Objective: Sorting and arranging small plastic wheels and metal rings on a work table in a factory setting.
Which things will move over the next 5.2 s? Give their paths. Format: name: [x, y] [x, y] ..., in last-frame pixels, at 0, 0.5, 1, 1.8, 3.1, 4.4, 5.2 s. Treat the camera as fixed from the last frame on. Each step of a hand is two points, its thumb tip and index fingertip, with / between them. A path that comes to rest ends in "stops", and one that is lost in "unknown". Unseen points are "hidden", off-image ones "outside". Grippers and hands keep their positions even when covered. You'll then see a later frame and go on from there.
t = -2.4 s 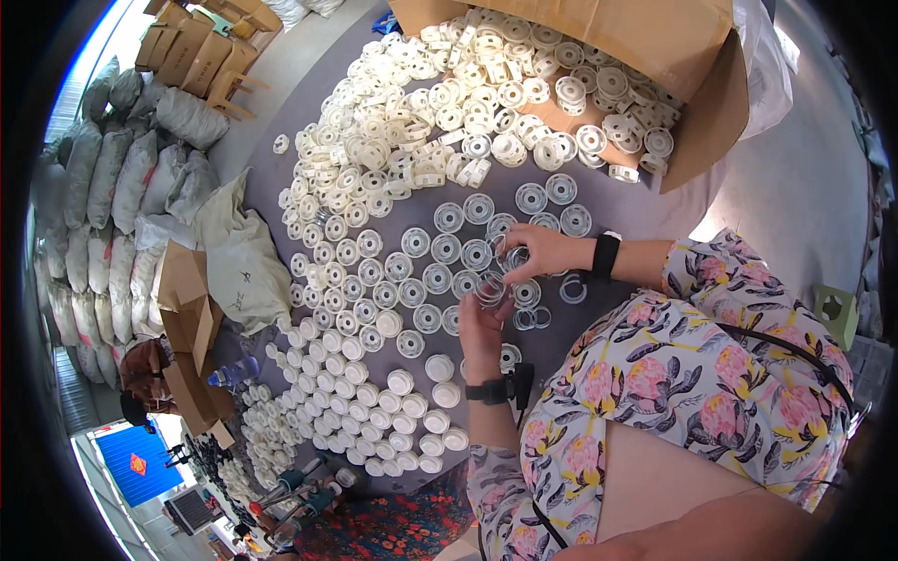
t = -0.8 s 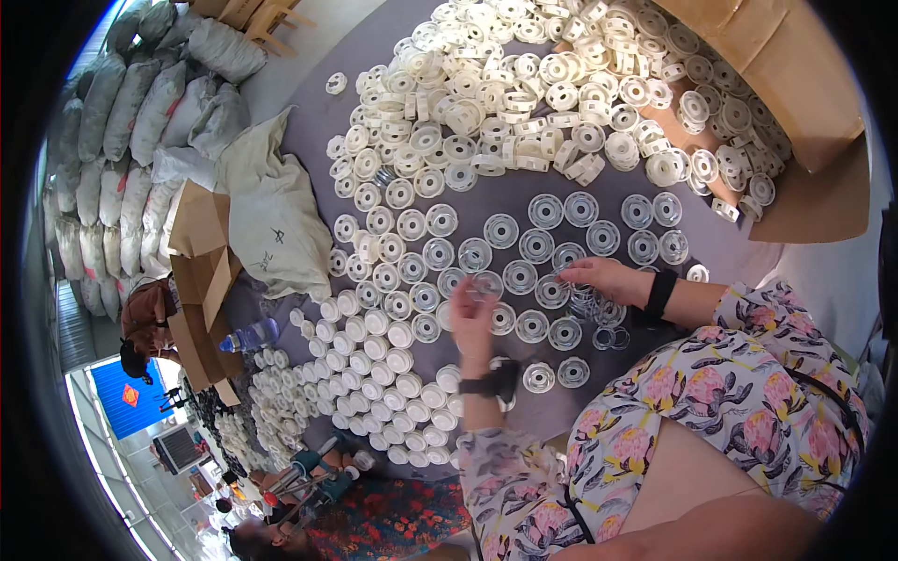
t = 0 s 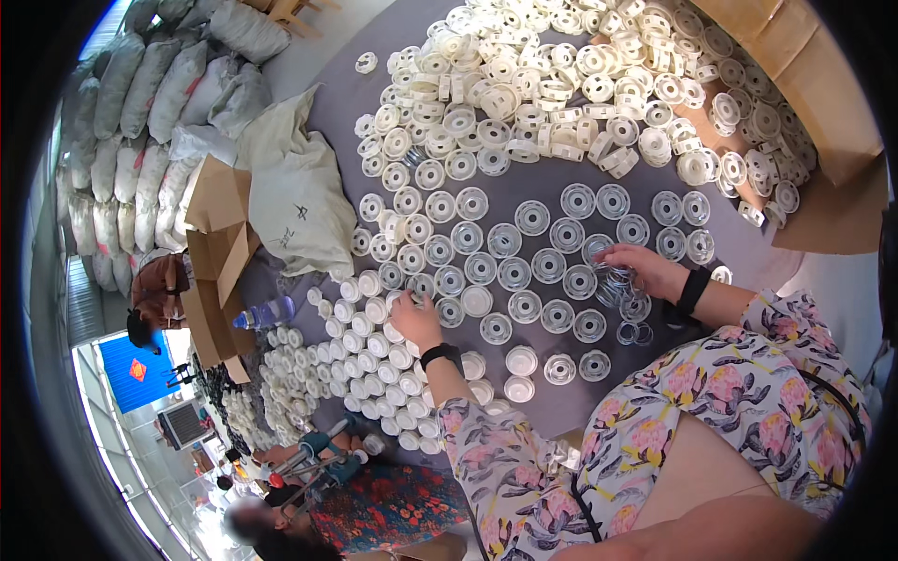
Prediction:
bunch of metal coil springs: [619, 288] [629, 305] [623, 331] [612, 328] [603, 289] [634, 275] [626, 279]
metal coil spring: [420, 289] [445, 296] stops
left hand: [422, 296]/[407, 292] [594, 292]/[588, 262] [594, 316]/[588, 293] [598, 329]/[583, 310] [398, 249]/[378, 246] [512, 225]/[493, 213] [613, 283]/[598, 256]
right hand: [607, 258]/[597, 259] [619, 274]/[601, 284] [614, 300]/[595, 306] [608, 310]/[595, 305] [604, 251]/[594, 265] [626, 237]/[614, 255] [634, 248]/[622, 262]

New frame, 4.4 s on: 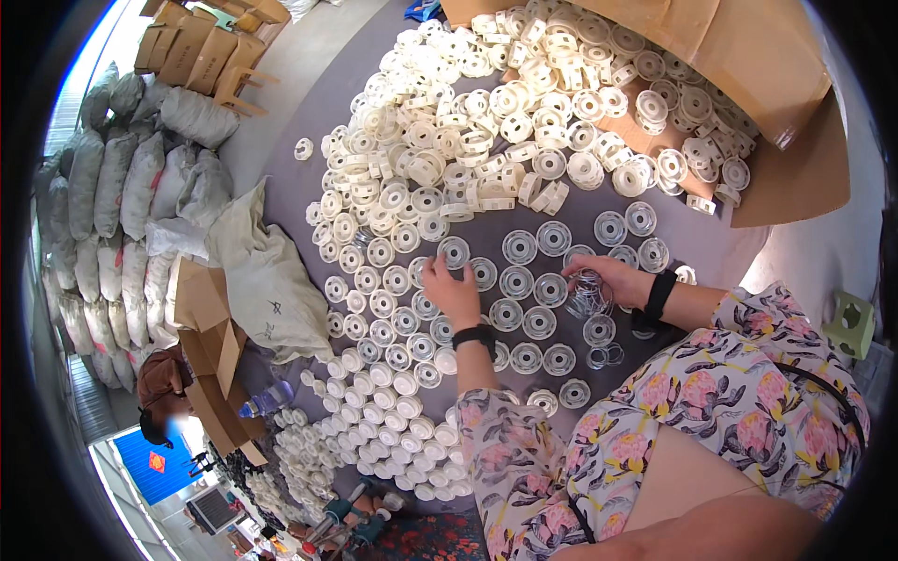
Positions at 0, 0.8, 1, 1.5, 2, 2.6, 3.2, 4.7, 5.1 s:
bunch of metal coil springs: [588, 292] [579, 299] [571, 287] [569, 288] [578, 281] [585, 303] [575, 338] [557, 344] [568, 342]
left hand: [466, 266]/[446, 258] [566, 305]/[548, 282] [549, 304]/[538, 285] [552, 304]/[534, 280] [464, 259]/[452, 235] [573, 306]/[557, 286] [575, 351]/[553, 334] [526, 359]/[552, 357] [553, 351]/[539, 345]
right hand: [573, 258]/[565, 277] [581, 270]/[572, 284] [580, 296]/[569, 286] [573, 298]/[556, 280] [580, 272]/[567, 261] [582, 280]/[572, 284] [573, 309]/[561, 305] [568, 352]/[551, 331] [566, 350]/[550, 330]

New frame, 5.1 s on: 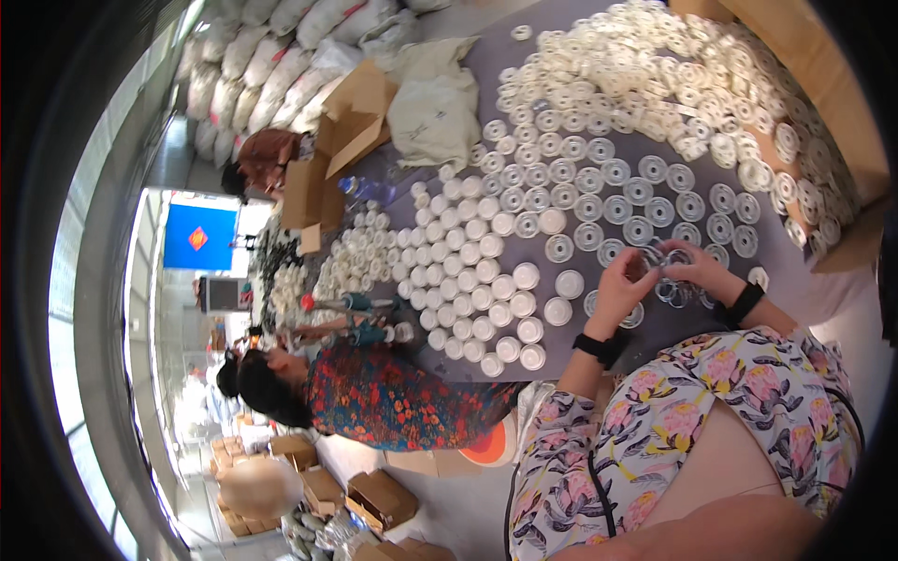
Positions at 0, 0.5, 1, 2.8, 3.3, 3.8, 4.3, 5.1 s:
bunch of metal coil springs: [671, 271] [682, 270] [689, 263] [695, 255] [674, 286] [703, 261] [698, 248] [686, 281]
metal coil spring: hidden hidden hidden hidden [646, 284] [485, 174] [476, 153] [478, 145]
left hand: [654, 269]/[645, 258] [642, 255]/[638, 230] [636, 250]/[629, 226] [493, 269]/[494, 273] [652, 297]/[643, 272] [497, 183]/[488, 173] [481, 166]/[465, 149] [660, 234]/[664, 206]
right hand: [667, 273]/[660, 253] [666, 255]/[656, 246] [669, 243]/[658, 242] [692, 231]/[684, 236] [667, 256]/[655, 269] [705, 228]/[693, 238] [699, 223]/[689, 237] [671, 226]/[659, 251]

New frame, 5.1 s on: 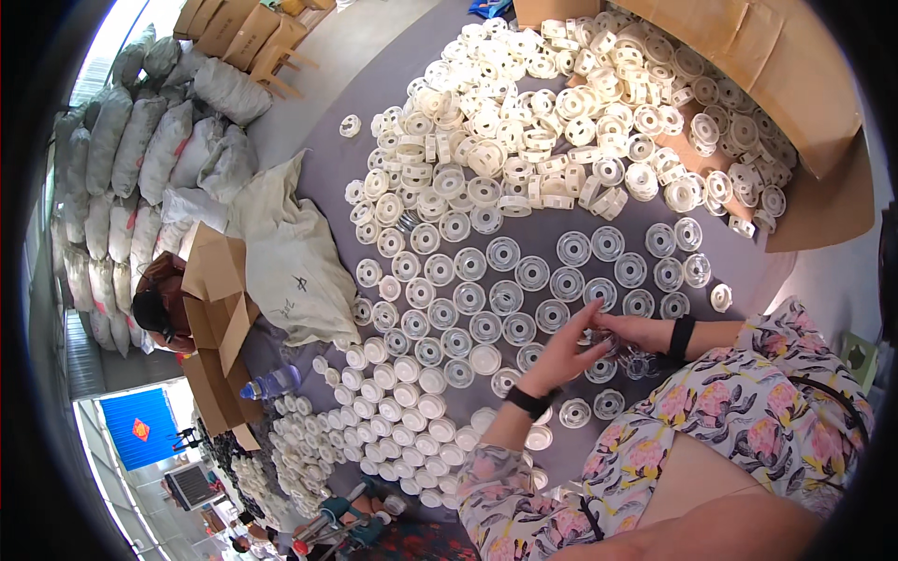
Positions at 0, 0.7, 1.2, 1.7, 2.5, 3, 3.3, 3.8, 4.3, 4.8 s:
bunch of metal coil springs: [630, 353] [618, 348] [581, 307] [597, 283] [612, 307] [604, 298] [618, 306] [610, 299] [598, 299] [594, 323]
metal coil spring: hidden hidden hidden hidden hidden hidden [448, 259] [381, 277] [374, 269] [374, 269]
left hand: [594, 336]/[587, 303] [598, 346]/[589, 323] [560, 318]/[560, 306] [426, 296]/[409, 292] [394, 293]/[374, 291] [559, 304]/[545, 272] [451, 279]/[431, 266] [393, 283]/[373, 276] [576, 300]/[566, 267] [602, 330]/[593, 314]
right hand: [597, 310]/[593, 336] [598, 331]/[597, 348] [582, 317]/[573, 296] [591, 295]/[585, 271] [592, 281]/[587, 289] [599, 264]/[590, 277] [597, 283]/[592, 293] [604, 278]/[600, 286] [606, 268]/[595, 278] [605, 308]/[592, 315]

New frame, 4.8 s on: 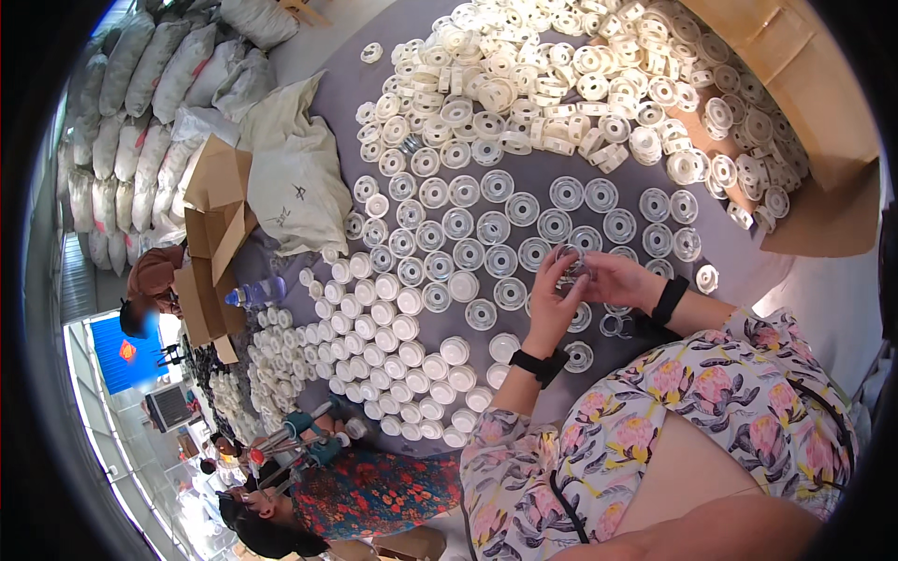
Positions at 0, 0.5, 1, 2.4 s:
bunch of metal coil springs: [572, 271] [584, 289] [548, 237] [568, 257]
left hand: [579, 279]/[573, 261] [584, 299]/[572, 271] [549, 255]/[533, 227] [549, 268]/[548, 259]
right hand: [585, 258]/[572, 263] [587, 277]/[584, 290] [560, 254]/[559, 236] [595, 272]/[575, 232]

